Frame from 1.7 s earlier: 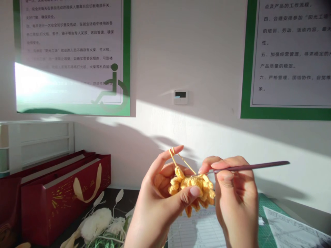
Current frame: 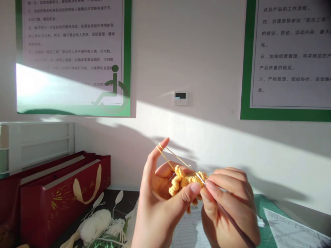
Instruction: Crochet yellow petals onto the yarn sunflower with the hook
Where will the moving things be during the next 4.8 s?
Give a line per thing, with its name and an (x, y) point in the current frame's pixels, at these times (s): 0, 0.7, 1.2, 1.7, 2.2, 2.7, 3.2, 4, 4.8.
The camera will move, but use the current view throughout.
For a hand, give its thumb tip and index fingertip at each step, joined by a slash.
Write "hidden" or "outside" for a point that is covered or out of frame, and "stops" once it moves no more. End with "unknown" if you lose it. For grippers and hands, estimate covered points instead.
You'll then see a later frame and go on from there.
yellow crocheted sunflower: (187, 185) (191, 193) (194, 199) (194, 211) (190, 190) (181, 182) (194, 203) (190, 199) (186, 196)
dark-handled crochet hook: (228, 216) (218, 170) (220, 169) (230, 168) (222, 171) (223, 213) (233, 171) (257, 211) (230, 210)
left hand: (203, 179)/(167, 141) (204, 185)/(176, 144) (207, 192)/(178, 142) (201, 205)/(187, 147) (204, 189)/(178, 146) (201, 183)/(170, 145) (200, 195)/(186, 151) (196, 188)/(187, 154) (204, 190)/(188, 153)
right hand: (208, 186)/(207, 187) (214, 165)/(212, 177) (219, 170)/(212, 177) (228, 165)/(219, 178) (207, 165)/(204, 176) (197, 183)/(198, 180) (231, 174)/(221, 181) (214, 188)/(212, 189) (205, 182)/(203, 186)

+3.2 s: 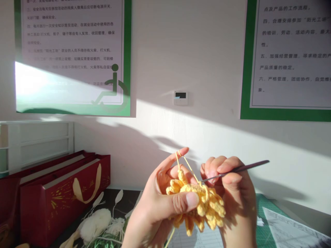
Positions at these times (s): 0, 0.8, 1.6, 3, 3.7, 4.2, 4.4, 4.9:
yellow crocheted sunflower: (197, 203) (192, 199) (188, 195) (187, 195) (186, 208) (188, 199) (187, 207) (187, 200)
dark-handled crochet hook: (235, 171) (260, 212) (232, 210) (219, 169) (220, 169) (239, 209) (243, 170) (237, 208)
left hand: (203, 195)/(187, 150) (199, 188)/(189, 154) (207, 190)/(189, 153) (197, 185)/(185, 151) (191, 193)/(191, 160) (201, 192)/(194, 160) (192, 194)/(192, 160) (204, 194)/(187, 178)
right hand: (233, 174)/(223, 181) (216, 187)/(214, 189) (207, 182)/(205, 186) (212, 162)/(212, 175) (222, 161)/(219, 181) (206, 180)/(206, 180) (227, 167)/(221, 174) (203, 178)/(206, 182)

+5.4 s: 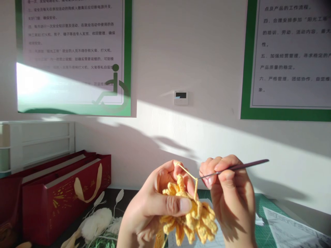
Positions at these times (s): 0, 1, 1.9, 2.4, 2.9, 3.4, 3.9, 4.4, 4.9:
yellow crocheted sunflower: (189, 213) (191, 218) (187, 194) (187, 213) (185, 203) (187, 205) (188, 212) (186, 197) (188, 195)
dark-handled crochet hook: (233, 169) (247, 208) (223, 205) (222, 168) (209, 167) (213, 165) (221, 165) (212, 166) (217, 167)
left hand: (195, 205)/(188, 187) (198, 216)/(189, 185) (207, 194)/(186, 150) (192, 206)/(196, 160) (200, 188)/(191, 157) (200, 187)/(189, 151) (199, 190)/(189, 149) (198, 181)/(191, 156) (198, 172)/(180, 145)
right hand: (222, 169)/(217, 176) (203, 187)/(206, 184) (197, 183)/(196, 178) (223, 158)/(220, 177) (207, 162)/(204, 175) (209, 160)/(204, 175) (216, 163)/(210, 171) (210, 159)/(206, 172) (207, 158)/(207, 171)

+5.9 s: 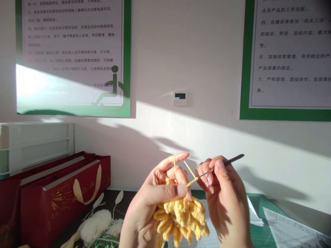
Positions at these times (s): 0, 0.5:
dark-handled crochet hook: (218, 167) (233, 170)
right hand: (218, 159)/(213, 176) (219, 169)/(213, 175)

